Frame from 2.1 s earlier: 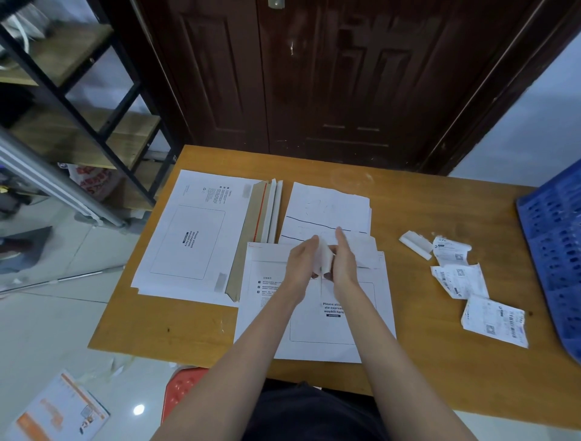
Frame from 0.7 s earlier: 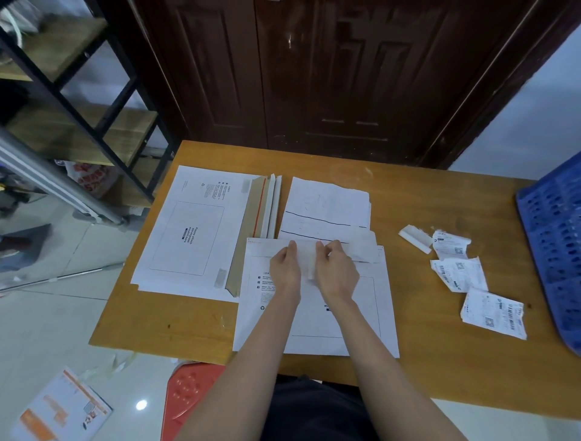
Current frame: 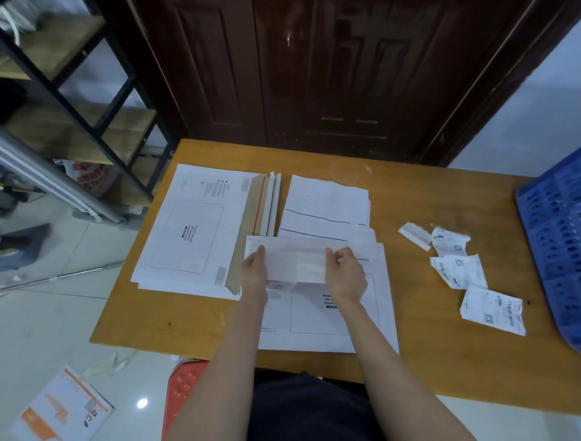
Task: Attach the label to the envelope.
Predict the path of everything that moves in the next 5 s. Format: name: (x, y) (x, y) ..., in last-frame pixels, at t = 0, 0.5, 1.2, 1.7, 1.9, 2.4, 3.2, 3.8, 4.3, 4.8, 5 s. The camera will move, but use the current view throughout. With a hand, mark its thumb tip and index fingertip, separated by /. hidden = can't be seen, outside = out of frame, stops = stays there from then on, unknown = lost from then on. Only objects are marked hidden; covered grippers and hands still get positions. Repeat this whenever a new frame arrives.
printed shipping label: (281, 266) (273, 268) (249, 256) (232, 246) (271, 242) (363, 253) (391, 277) (341, 279) (340, 292) stops
curled label backing paper: (311, 267) (311, 269) (343, 263) (335, 260) (342, 258) (400, 283) (424, 299) (412, 300) stops
left hand: (261, 247)/(268, 259) (251, 248)/(254, 255) (240, 247)/(230, 263) (240, 242)/(228, 244) (280, 246)/(264, 240) (368, 259)/(375, 249) (411, 283)/(408, 278) (336, 262)/(335, 267) (337, 271)/(331, 282) (328, 263)/(324, 277) (333, 280)/(325, 278)
right hand: (332, 249)/(336, 260) (335, 250)/(339, 260) (350, 242)/(352, 266) (346, 238)/(335, 255) (356, 241)/(344, 257) (426, 269)/(408, 280) (414, 273)/(385, 277) (347, 283)/(347, 283) (341, 299)/(341, 279) (341, 295)/(347, 285) (338, 293)/(345, 277)

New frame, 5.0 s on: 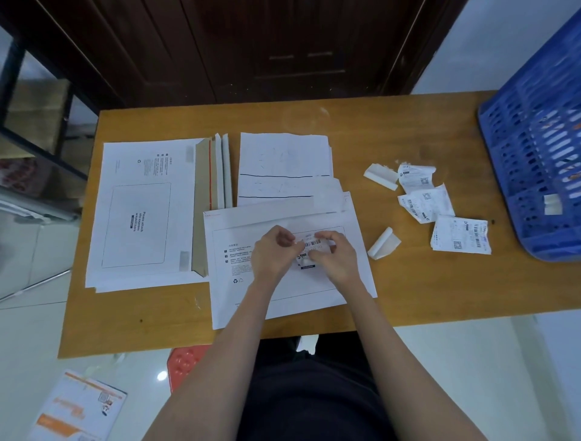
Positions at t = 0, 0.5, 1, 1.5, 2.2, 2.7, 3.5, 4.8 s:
printed shipping label: (310, 249) (308, 249) (306, 247) (306, 246) (307, 246) (305, 251) (307, 255) (313, 267)
left hand: (303, 241)/(294, 240) (290, 233)/(288, 237) (289, 231)/(284, 236) (288, 232)/(282, 237) (298, 247)/(301, 242) (303, 262)/(305, 237) (299, 261)/(303, 235) (315, 291)/(297, 248)
right hand: (310, 252)/(315, 235) (307, 252)/(314, 238) (303, 253)/(313, 234) (303, 252)/(312, 234) (320, 240)/(318, 230) (319, 258)/(318, 235) (322, 268)/(315, 260) (323, 289)/(331, 285)

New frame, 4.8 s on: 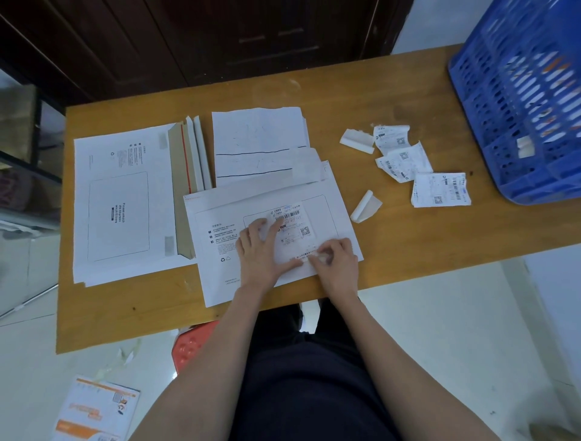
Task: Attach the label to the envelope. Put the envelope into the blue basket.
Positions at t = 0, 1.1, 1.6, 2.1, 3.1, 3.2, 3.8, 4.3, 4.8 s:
white and orange express envelope: (271, 233) (271, 233) (271, 233) (271, 233) (277, 232) (282, 231) (304, 193) (299, 218) (321, 224)
left hand: (302, 260)/(280, 221) (288, 237)/(277, 212) (263, 238)/(257, 224) (314, 266)/(303, 239) (373, 198)/(325, 167) (365, 198)/(328, 157) (299, 113)/(290, 95) (236, 213)/(225, 210) (258, 225)/(247, 224)
right hand: (310, 257)/(317, 252) (306, 217)/(303, 198) (330, 242)/(339, 222) (312, 231)/(335, 224) (354, 226)/(352, 225) (358, 227)/(355, 226) (335, 211)/(318, 234) (374, 201)/(388, 199) (389, 196)/(408, 190)

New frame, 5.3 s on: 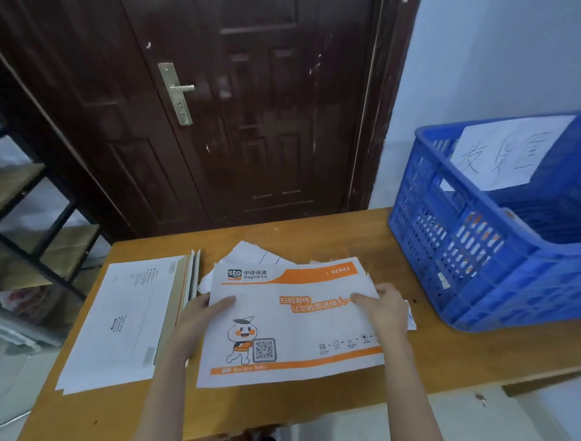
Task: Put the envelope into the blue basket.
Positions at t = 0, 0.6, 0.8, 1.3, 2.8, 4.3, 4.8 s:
white and orange express envelope: (291, 321) (418, 218) (522, 203) outside (497, 234) (532, 228) (532, 228)
left hand: (235, 298)/(235, 301) (333, 191)/(330, 192) (426, 167)/(420, 165) (537, 155)/(519, 152) (447, 237)/(433, 238) (501, 121)/(468, 143) (401, 214)/(376, 240)
right hand: (354, 293)/(370, 291) (499, 197)/(509, 209) outside outside (521, 232)/(531, 235) (537, 131)/(530, 150) (452, 161)/(429, 182)

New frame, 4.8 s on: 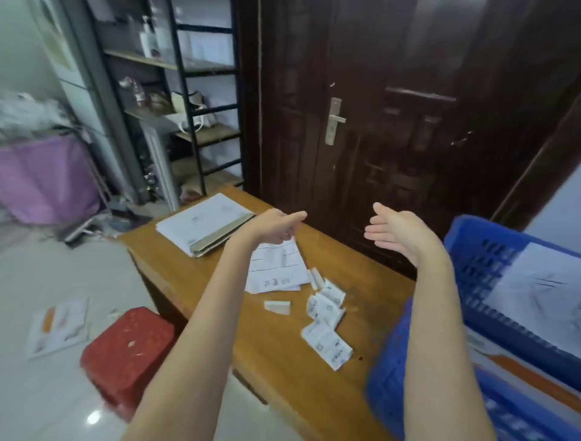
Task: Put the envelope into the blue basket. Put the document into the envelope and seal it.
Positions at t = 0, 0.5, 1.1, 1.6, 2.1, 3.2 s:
white envelope with open brown flap: (205, 223) (205, 223) (205, 223) (205, 223) (201, 218) (230, 223)
left hand: (307, 212)/(297, 230) (210, 260)/(202, 281) (208, 224)/(209, 236) (192, 206)/(190, 214) (185, 219)/(177, 213) (211, 214)/(199, 217)
right hand: (372, 206)/(368, 223) (247, 246)/(252, 262) (239, 229)/(239, 239) (227, 219)/(228, 228) (220, 228)/(222, 230) (248, 227)/(254, 229)

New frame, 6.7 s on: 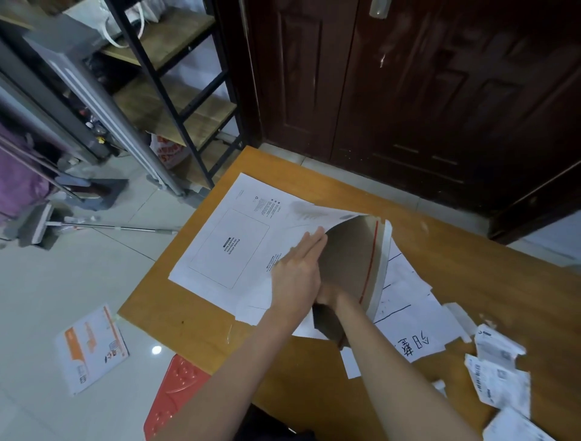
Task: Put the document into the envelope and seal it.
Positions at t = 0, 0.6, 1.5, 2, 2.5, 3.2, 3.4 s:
white envelope with open brown flap: hidden (301, 262) (302, 268) (303, 271) (300, 280) (310, 283) (315, 286)
handwritten lined document sheet: (406, 309) (406, 309) (406, 309) (406, 309) (387, 302) (398, 299) (414, 301)

